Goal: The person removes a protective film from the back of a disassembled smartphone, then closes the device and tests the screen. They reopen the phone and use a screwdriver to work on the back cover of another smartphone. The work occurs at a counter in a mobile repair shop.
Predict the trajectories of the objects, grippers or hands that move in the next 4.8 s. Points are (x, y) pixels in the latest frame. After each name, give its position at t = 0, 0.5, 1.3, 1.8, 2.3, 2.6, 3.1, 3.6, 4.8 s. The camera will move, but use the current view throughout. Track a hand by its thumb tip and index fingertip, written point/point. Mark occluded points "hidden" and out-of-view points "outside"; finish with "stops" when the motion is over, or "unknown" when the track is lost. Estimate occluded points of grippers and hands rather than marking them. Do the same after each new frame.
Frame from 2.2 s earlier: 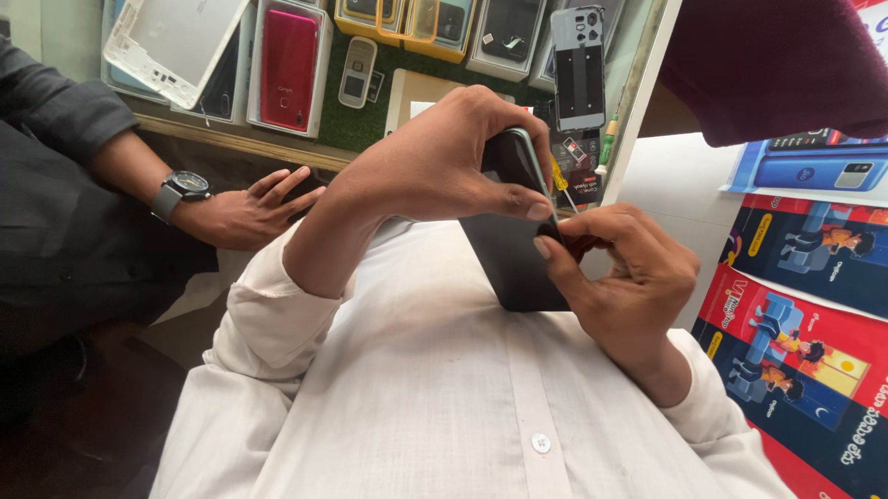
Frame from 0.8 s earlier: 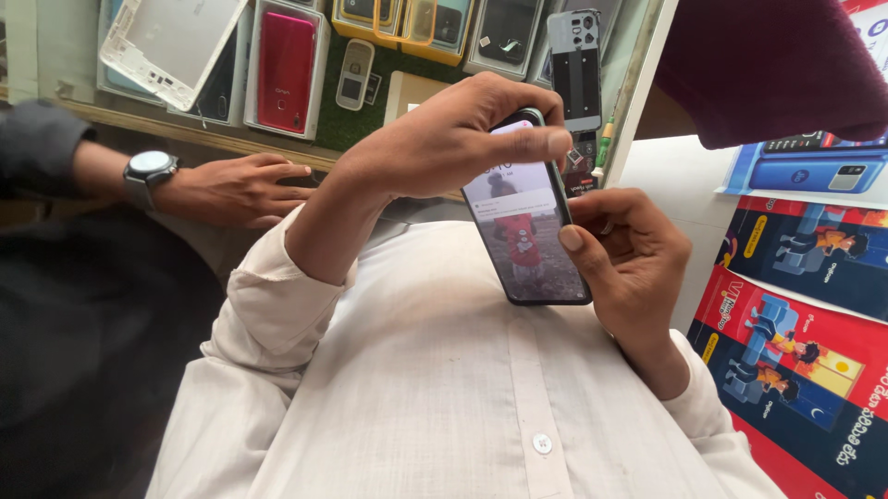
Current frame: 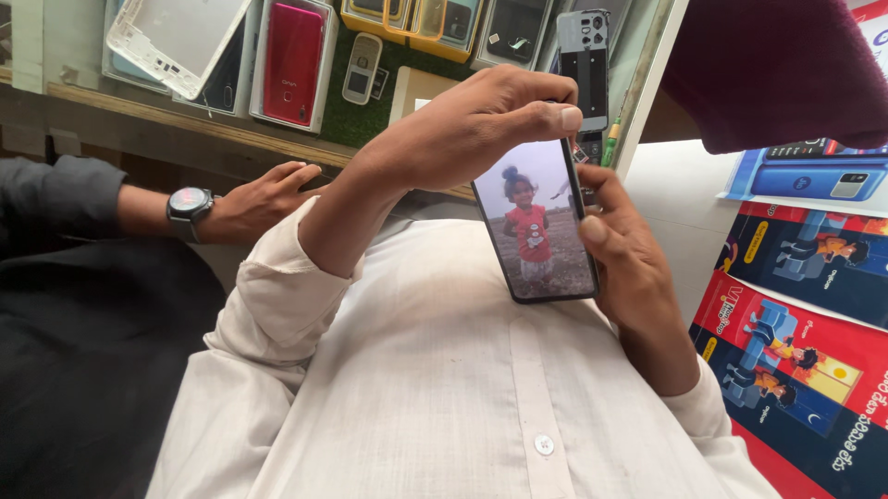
smartphone with exposed back: (536, 211) (535, 219) (540, 217) (536, 214) (541, 210) (544, 199) (522, 190) (488, 170) (498, 143)
left hand: (580, 117)/(548, 140) (570, 130)/(550, 164) (590, 123)/(556, 152) (575, 117)/(544, 145) (578, 133)/(555, 137) (532, 142)/(542, 75) (536, 234)/(492, 91) (478, 148)/(450, 103) (481, 117)/(443, 95)
right hand: (590, 215)/(562, 167) (594, 212)/(495, 199) (596, 210)/(480, 197) (603, 206)/(481, 190) (592, 222)/(494, 194) (598, 219)/(512, 187) (549, 218)/(505, 165) (538, 224)/(532, 170) (509, 161)/(526, 143)

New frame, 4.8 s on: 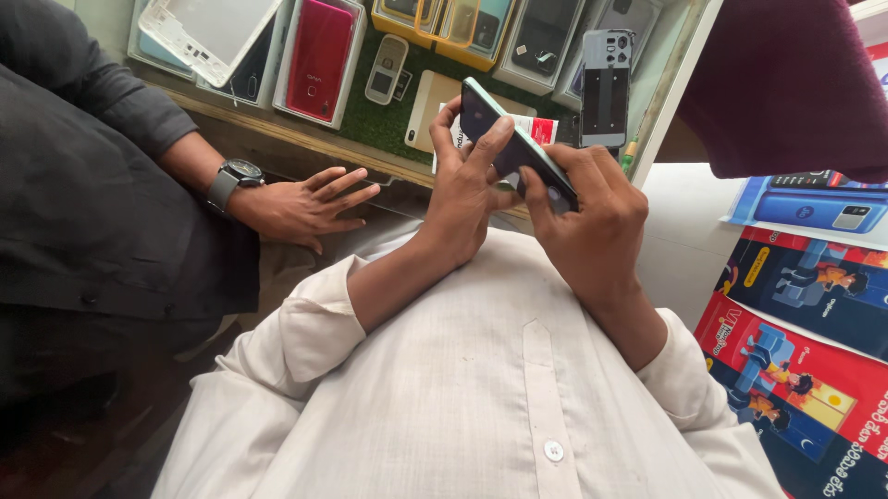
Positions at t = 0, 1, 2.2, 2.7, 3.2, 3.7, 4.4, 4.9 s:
smartphone with exposed back: (518, 152) (517, 164) (505, 178) (496, 168) (496, 157) (504, 177) (508, 171) (506, 180)
left hand: (503, 125)/(463, 101) (518, 138)/(489, 101) (439, 105)/(528, 111) (425, 91)/(515, 93) (421, 79)/(511, 74) (443, 97)/(533, 104) (450, 85)/(537, 91) (447, 101)/(528, 102)
right hand: (528, 171)/(548, 154) (546, 165)/(560, 156) (532, 201)/(537, 157) (522, 235)/(525, 163) (546, 203)/(520, 172) (546, 194)/(513, 166) (562, 180)/(522, 166) (559, 178)/(493, 181)

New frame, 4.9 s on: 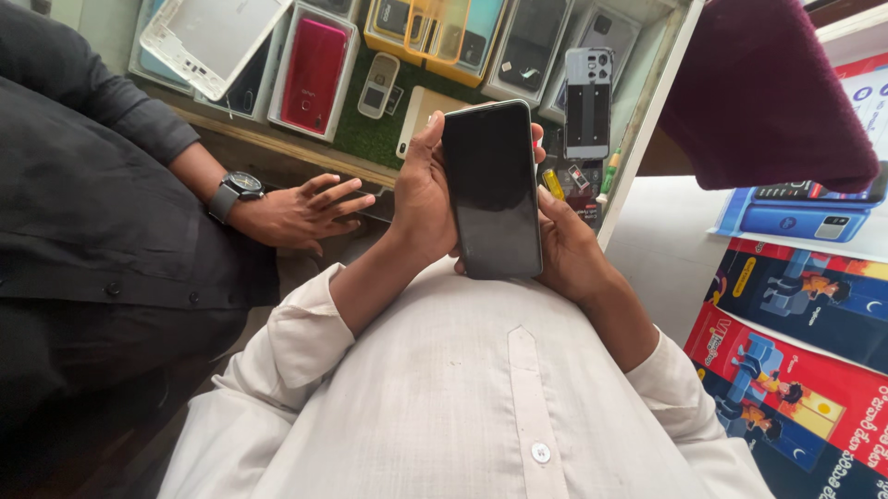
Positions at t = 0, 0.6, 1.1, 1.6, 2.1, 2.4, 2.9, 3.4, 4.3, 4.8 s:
smartphone with exposed back: (494, 190) (495, 196) (508, 188) (501, 187) (497, 233) (499, 243) (512, 260) (522, 270) (527, 268) (538, 260)
left hand: (435, 114)/(513, 115) (435, 124)/(509, 119) (454, 113)/(533, 114) (492, 141)/(502, 87) (510, 198)/(510, 172) (514, 229)/(507, 205) (514, 242)/(519, 212) (530, 260)/(530, 229) (549, 265)/(552, 231) (569, 259)/(560, 224)
right hand: (545, 188)/(483, 192) (546, 186)/(478, 195) (563, 178)/(485, 188) (528, 221)/(495, 207) (510, 257)/(529, 233) (501, 252)/(533, 259) (535, 262)/(539, 261) (558, 289)/(562, 283) (567, 286)/(574, 283) (590, 289)/(592, 284)

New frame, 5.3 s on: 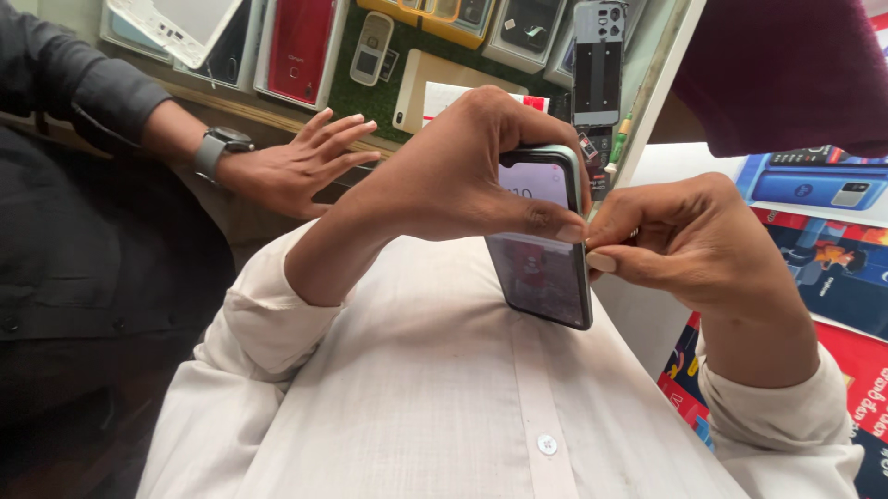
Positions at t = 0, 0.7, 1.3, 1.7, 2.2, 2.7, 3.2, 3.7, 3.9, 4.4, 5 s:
smartphone with exposed back: (542, 237) (533, 240) (533, 220) (543, 206) (544, 207) (545, 203) (541, 189) (556, 191) (554, 187) (546, 183) (546, 187)
left hand: (575, 238)/(569, 198) (566, 248)/(562, 206) (553, 207)/(548, 180) (573, 187)/(569, 162) (584, 117)/(588, 156) (577, 107)/(579, 149) (571, 67)/(585, 121) (606, 68)/(594, 128) (602, 62)/(605, 124) (590, 58)/(594, 119) (585, 63)/(591, 125)
right hand: (599, 257)/(594, 252) (579, 270)/(584, 267) (581, 229)/(578, 233) (600, 210)/(590, 216) (614, 206)/(553, 180) (609, 187)/(512, 188) (583, 241)/(518, 204) (647, 166)/(530, 185) (647, 167)/(521, 180) (619, 167)/(508, 171) (609, 177)/(508, 175)

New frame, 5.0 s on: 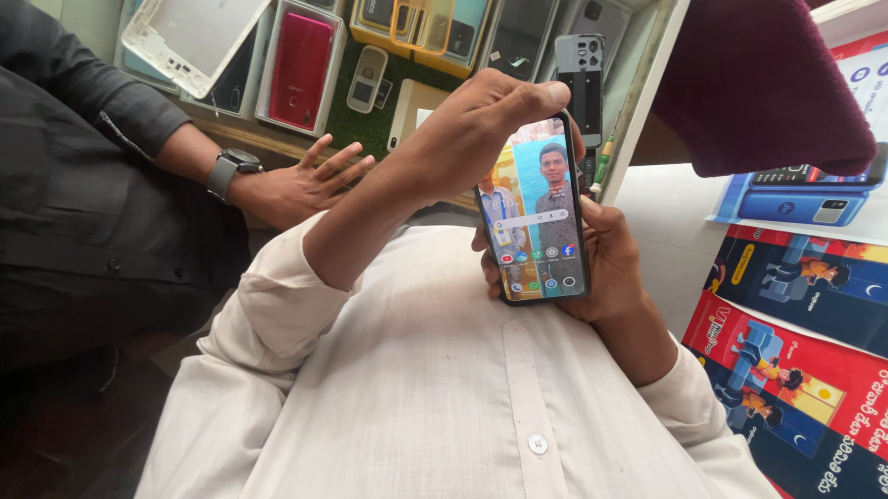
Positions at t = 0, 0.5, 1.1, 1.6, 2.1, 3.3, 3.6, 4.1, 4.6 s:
smartphone with exposed back: (531, 205) (544, 193) (519, 187) (508, 211) (438, 203) (397, 206) (416, 185) (455, 145) (459, 138)
left hand: (562, 91)/(572, 147) (539, 63)/(567, 91) (500, 154)/(515, 148) (499, 181)/(529, 151) (428, 175)/(451, 139) (377, 177)/(413, 162) (407, 160)/(421, 148) (452, 130)/(454, 112) (452, 143)/(446, 113)
right hand: (591, 196)/(497, 195) (603, 195)/(513, 186) (509, 229)/(556, 148) (560, 224)/(552, 185) (538, 234)/(530, 204) (565, 166)/(573, 163) (567, 168)/(570, 169) (562, 178)/(571, 171) (555, 165)/(566, 159)

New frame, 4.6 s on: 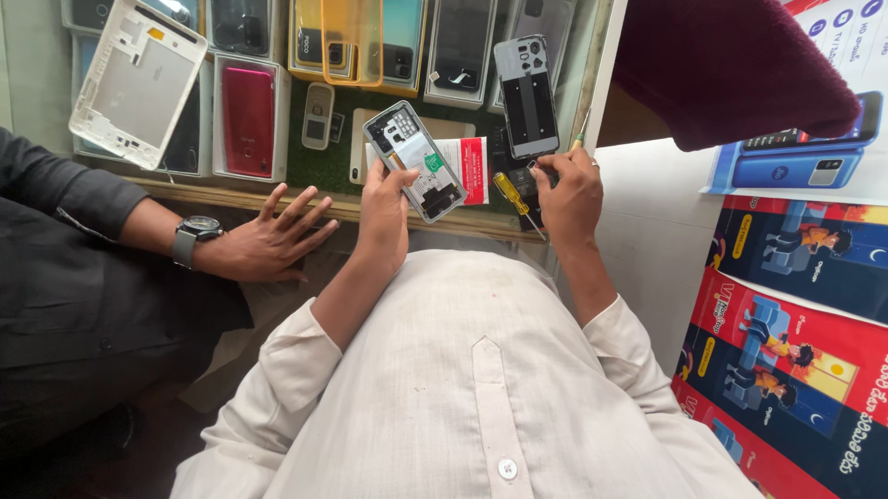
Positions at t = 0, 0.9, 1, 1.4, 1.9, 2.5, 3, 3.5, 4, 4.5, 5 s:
grey and black phone back cover: (527, 97) (527, 97) (527, 97) (527, 97) (527, 97) (527, 97) (527, 97) (527, 97) (526, 99) (536, 86) (472, 223)
left hand: (416, 162)/(408, 131) (479, 196)/(482, 198) (468, 188)/(472, 192) (448, 184)/(461, 192) (462, 192)/(471, 198) (465, 202)/(475, 202) (471, 199)/(477, 192) (457, 184)/(460, 173) (462, 192)/(464, 185) (435, 200)/(442, 190) (465, 165)/(473, 175)
right hand: (529, 163)/(539, 156) (505, 190)/(505, 185) (532, 164)/(535, 153) (538, 152)/(549, 151) (502, 194)/(500, 180) (483, 210)/(485, 202) (487, 197)/(489, 197) (537, 166)/(543, 162) (523, 112)/(557, 92) (516, 77)/(551, 95) (488, 204)/(482, 208)

